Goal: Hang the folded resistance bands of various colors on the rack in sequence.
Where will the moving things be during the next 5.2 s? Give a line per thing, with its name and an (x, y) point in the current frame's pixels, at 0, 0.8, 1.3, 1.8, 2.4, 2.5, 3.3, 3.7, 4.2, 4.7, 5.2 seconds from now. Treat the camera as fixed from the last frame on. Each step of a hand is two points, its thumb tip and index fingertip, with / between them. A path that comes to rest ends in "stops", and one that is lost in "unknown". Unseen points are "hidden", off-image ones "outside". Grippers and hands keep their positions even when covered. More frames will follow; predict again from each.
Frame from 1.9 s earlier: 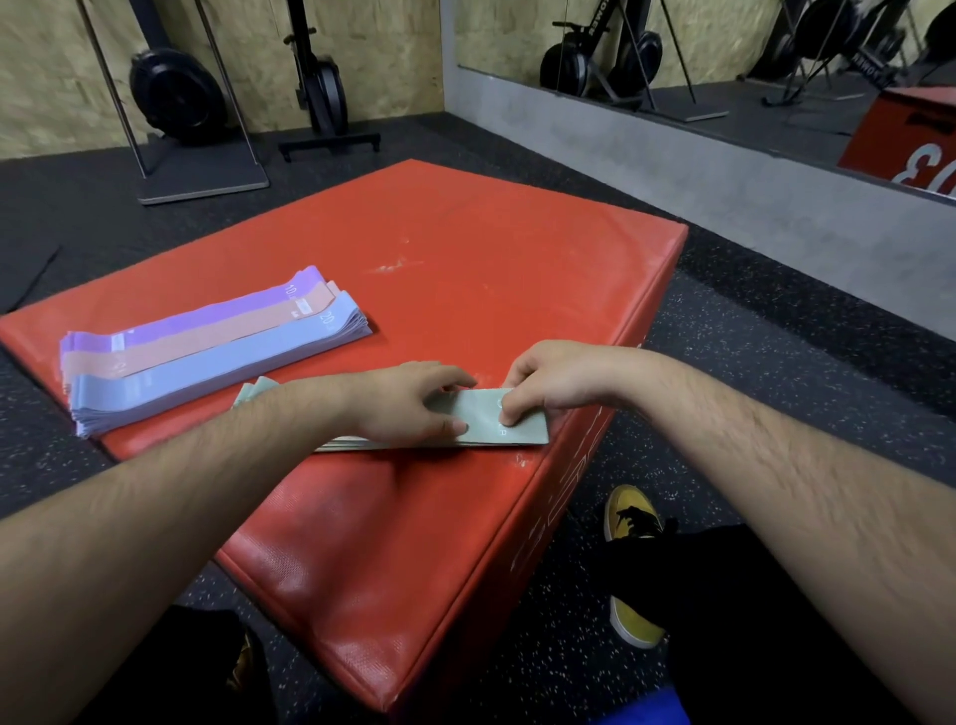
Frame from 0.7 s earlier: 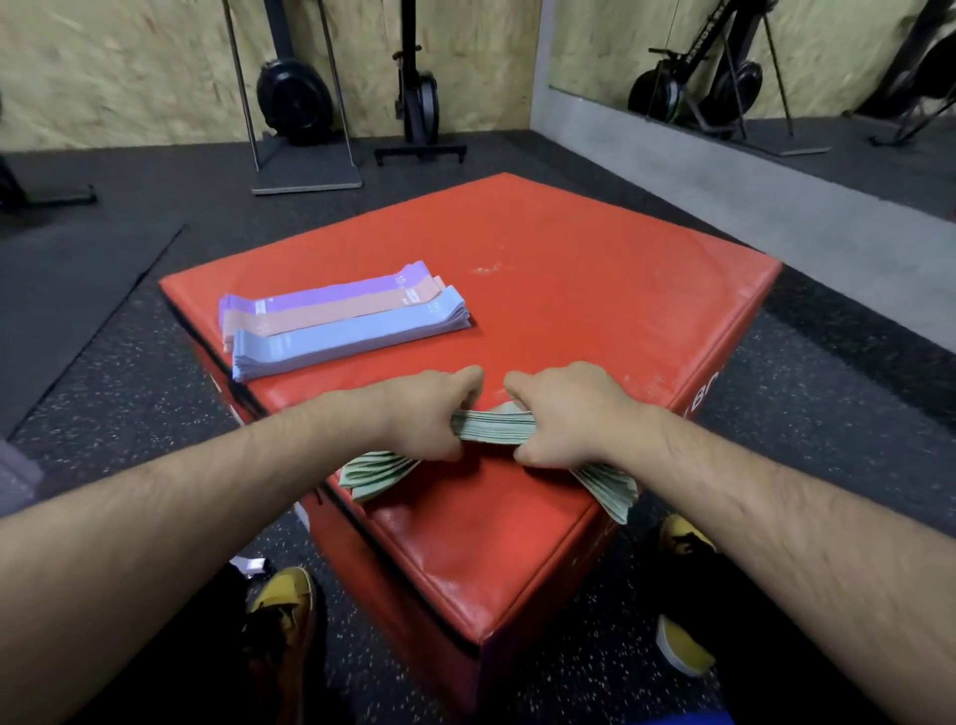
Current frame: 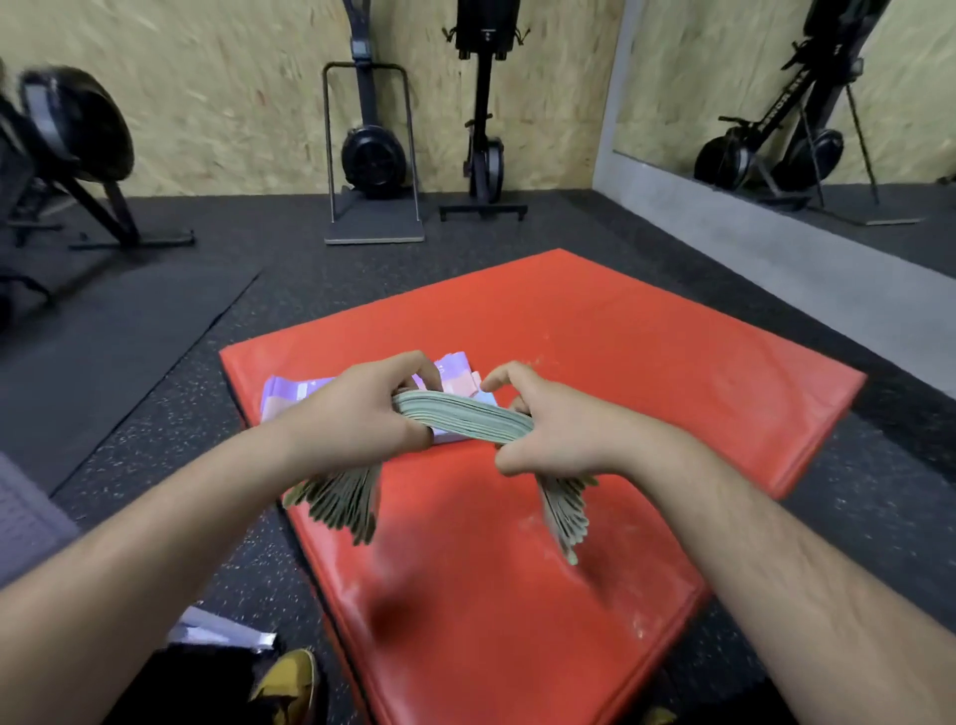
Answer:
stack of light green resistance bands: (460, 416) (161, 470) outside outside outside outside outside outside outside outside outside
left hand: (434, 433)/(439, 399) outside outside outside outside outside outside outside outside outside outside
right hand: (499, 461)/(481, 396) (203, 525)/(107, 437) outside outside outside outside outside outside outside outside outside

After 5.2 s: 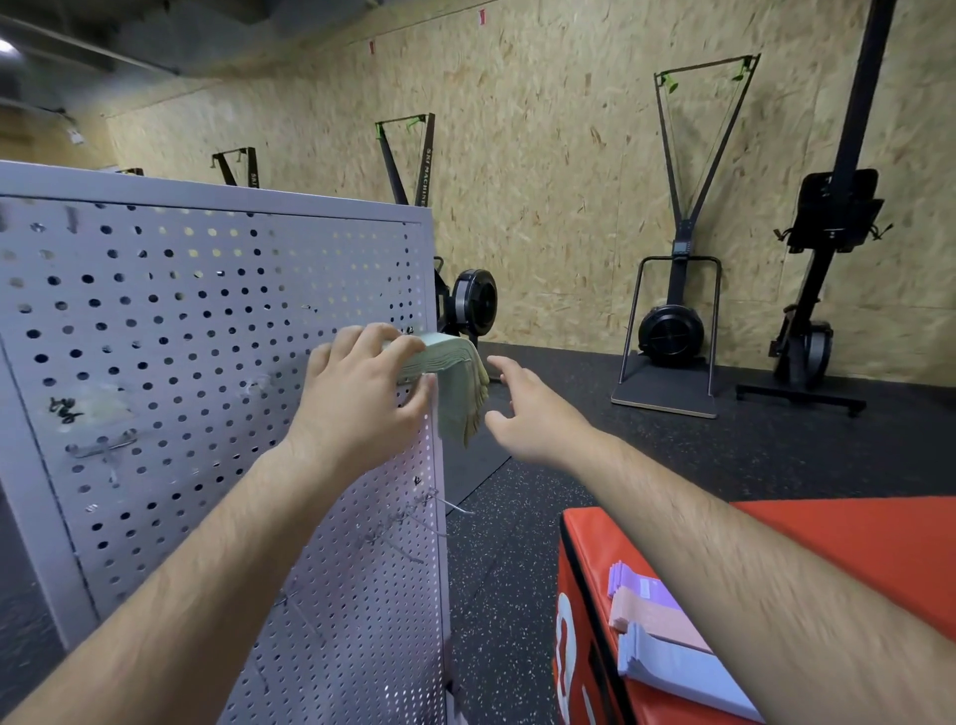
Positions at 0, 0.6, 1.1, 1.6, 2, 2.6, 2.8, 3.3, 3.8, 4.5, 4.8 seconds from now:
stack of light blue resistance bands: (699, 674) (699, 674) (699, 674) (731, 685) (783, 686) (744, 619) (704, 622) outside outside outside outside
left hand: (434, 371)/(424, 346) (631, 588)/(637, 546) outside/(799, 719) outside/(798, 701) (801, 723)/(795, 702) (781, 666)/(760, 656) (731, 653)/(705, 646) outside outside outside outside
right hand: (491, 409)/(491, 353) (662, 609)/(649, 539) outside (889, 724)/outside (927, 691)/(924, 685) (854, 693)/(878, 659) outside/(751, 648) outside outside outside outside/(290, 719)

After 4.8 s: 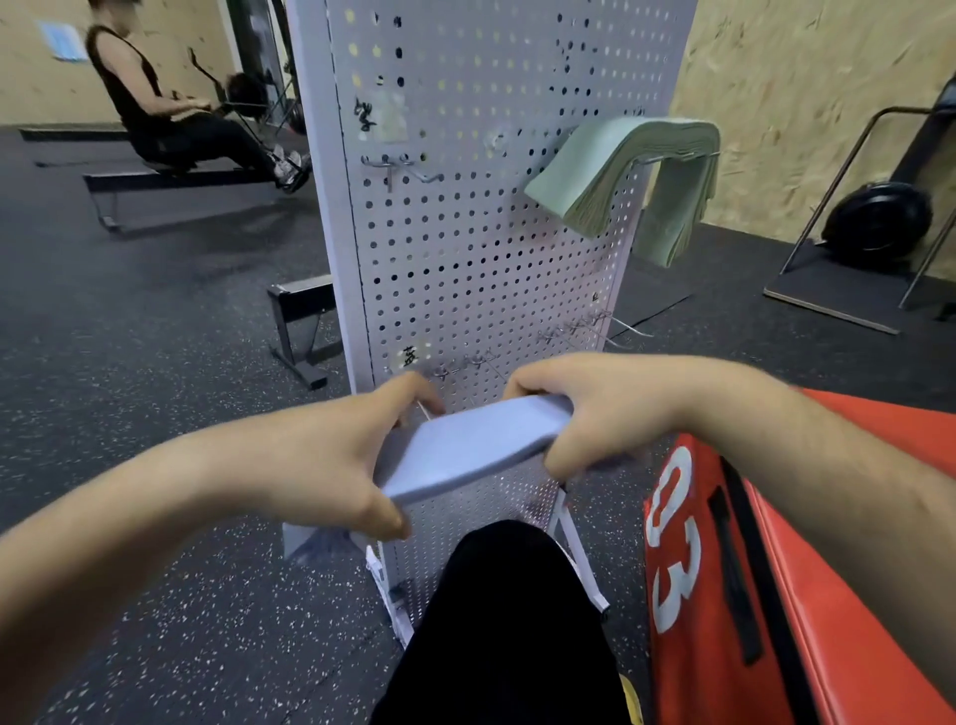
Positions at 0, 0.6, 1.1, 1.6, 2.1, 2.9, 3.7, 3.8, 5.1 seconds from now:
stack of light blue resistance bands: (463, 447) (460, 363) (455, 377) (453, 370) (431, 372) stops
stack of pink resistance bands: (941, 537) (941, 537) (941, 537) (941, 537) (941, 537) (941, 537) (923, 521) (925, 521) outside
left hand: (409, 528)/(450, 416) (426, 395)/(454, 337) (451, 401)/(451, 372) (446, 392)/(438, 376) (594, 426)/(584, 393) outside outside outside outside
right hand: (558, 455)/(527, 427) (533, 365)/(495, 329) (522, 393)/(487, 352) (508, 364)/(489, 362) (628, 417)/(642, 419) outside outside outside outside

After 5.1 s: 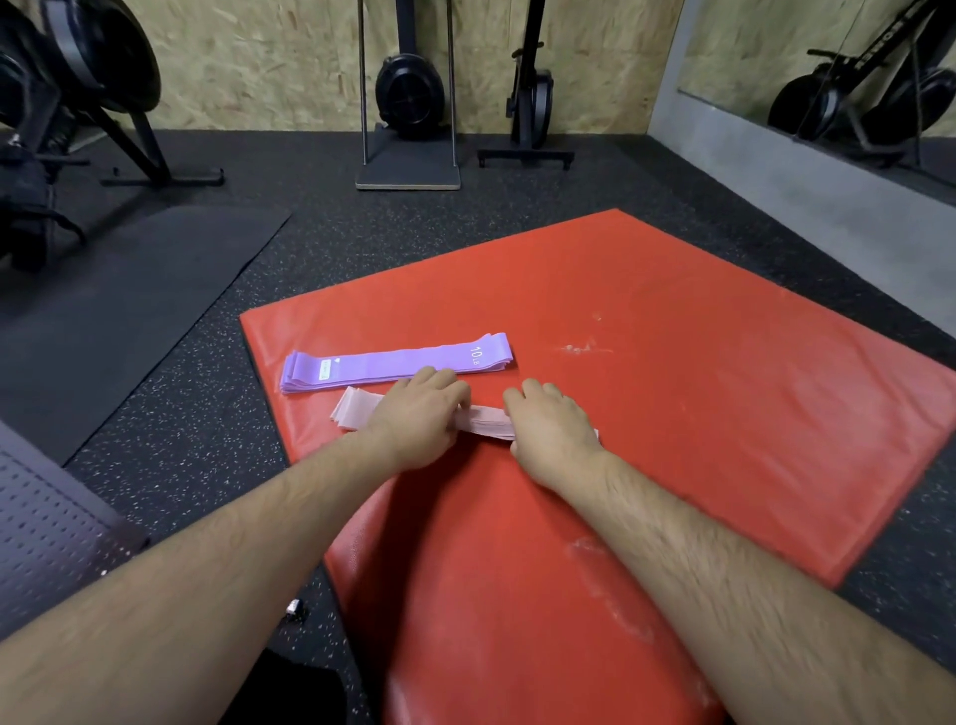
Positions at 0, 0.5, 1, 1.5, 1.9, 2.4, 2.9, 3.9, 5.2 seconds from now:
stack of pink resistance bands: (471, 419) (451, 421) (414, 435) (88, 533) outside outside outside outside outside
left hand: (450, 425)/(460, 408) (412, 414)/(423, 407) (389, 466)/(374, 448) (20, 614)/(33, 580) outside outside outside outside (131, 575)/(129, 542)
right hand: (527, 427)/(514, 403) (536, 427)/(530, 421) (491, 425)/(487, 442) (293, 510)/(275, 485) outside outside outside outside (151, 562)/(131, 547)

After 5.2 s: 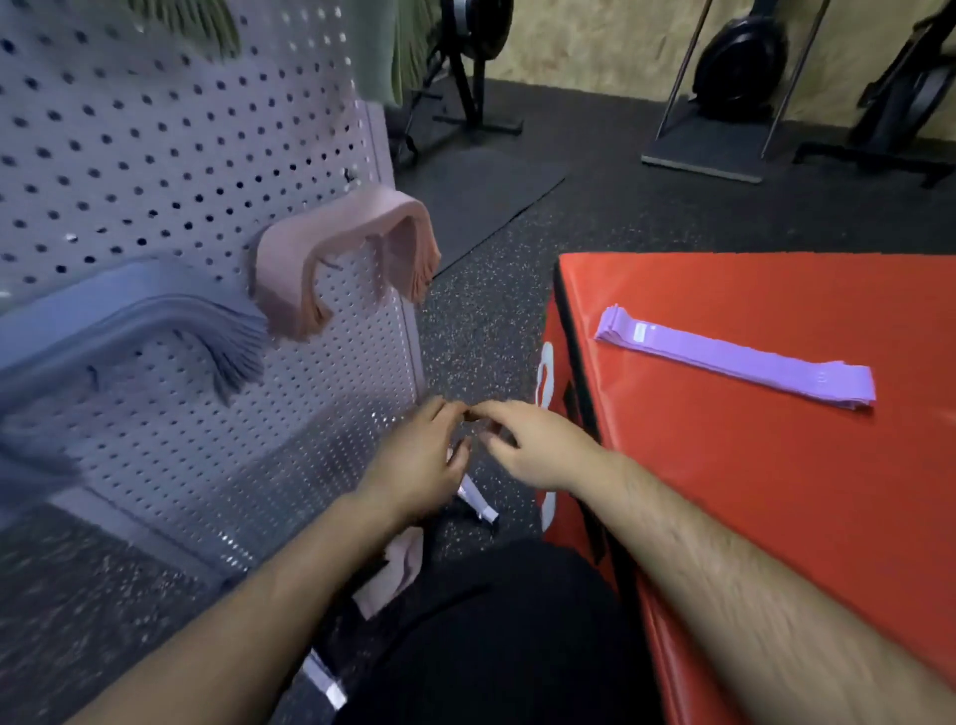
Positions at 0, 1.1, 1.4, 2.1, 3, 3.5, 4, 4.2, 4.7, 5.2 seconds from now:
stack of purple resistance bands: (732, 359) (732, 359) (732, 359) (732, 359) (732, 359) (732, 359) (732, 359) (732, 359) (732, 359) (697, 358)
single pink resistance band: (393, 573) (405, 550) (413, 526) (383, 378) (244, 175) (284, 170) hidden hidden hidden hidden
left hand: (470, 437)/(470, 411) (409, 571)/(404, 568) (445, 465)/(436, 452) (459, 248)/(450, 261) (84, 199)/(129, 197) (185, 215)/(209, 207) (365, 223)/(340, 225) (549, 299)/(541, 269) (729, 375)/(718, 342) (697, 356)/(703, 339)
right hand: (484, 435)/(467, 415) (447, 553)/(438, 527) (447, 497)/(433, 445) (482, 289)/(449, 262) (513, 196)/(538, 159) (453, 144)/(447, 132) (448, 212)/(464, 225) (567, 288)/(575, 285) (790, 375)/(777, 359) (754, 363)/(750, 351)

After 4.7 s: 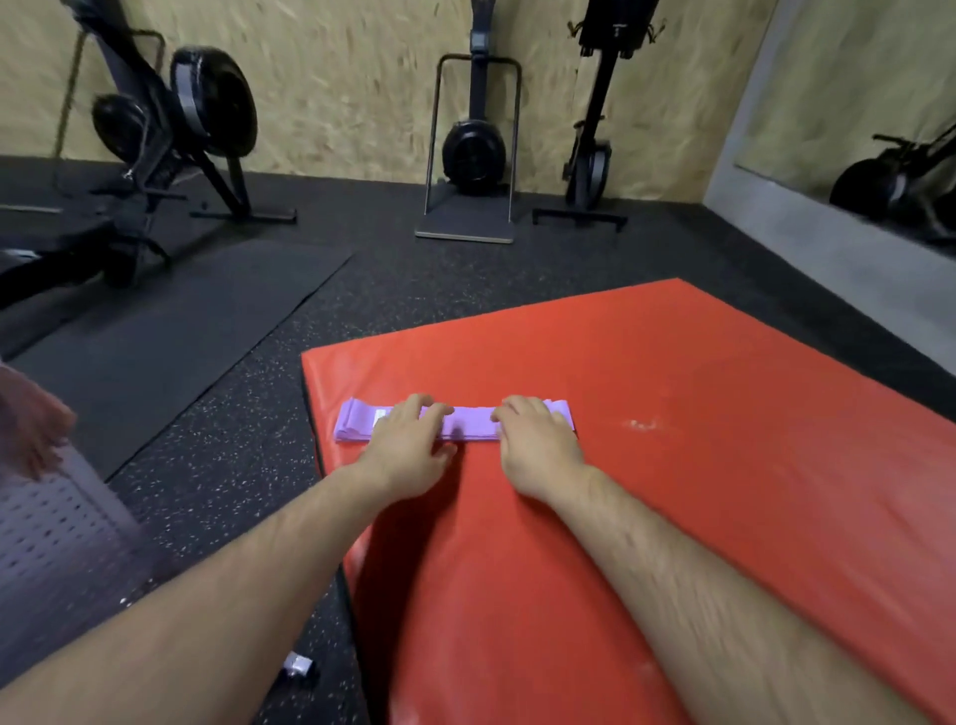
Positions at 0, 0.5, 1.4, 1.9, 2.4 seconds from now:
left hand: (453, 445)/(446, 412) (434, 429)/(439, 411) unknown
right hand: (503, 429)/(495, 415) (479, 424)/(479, 411) unknown

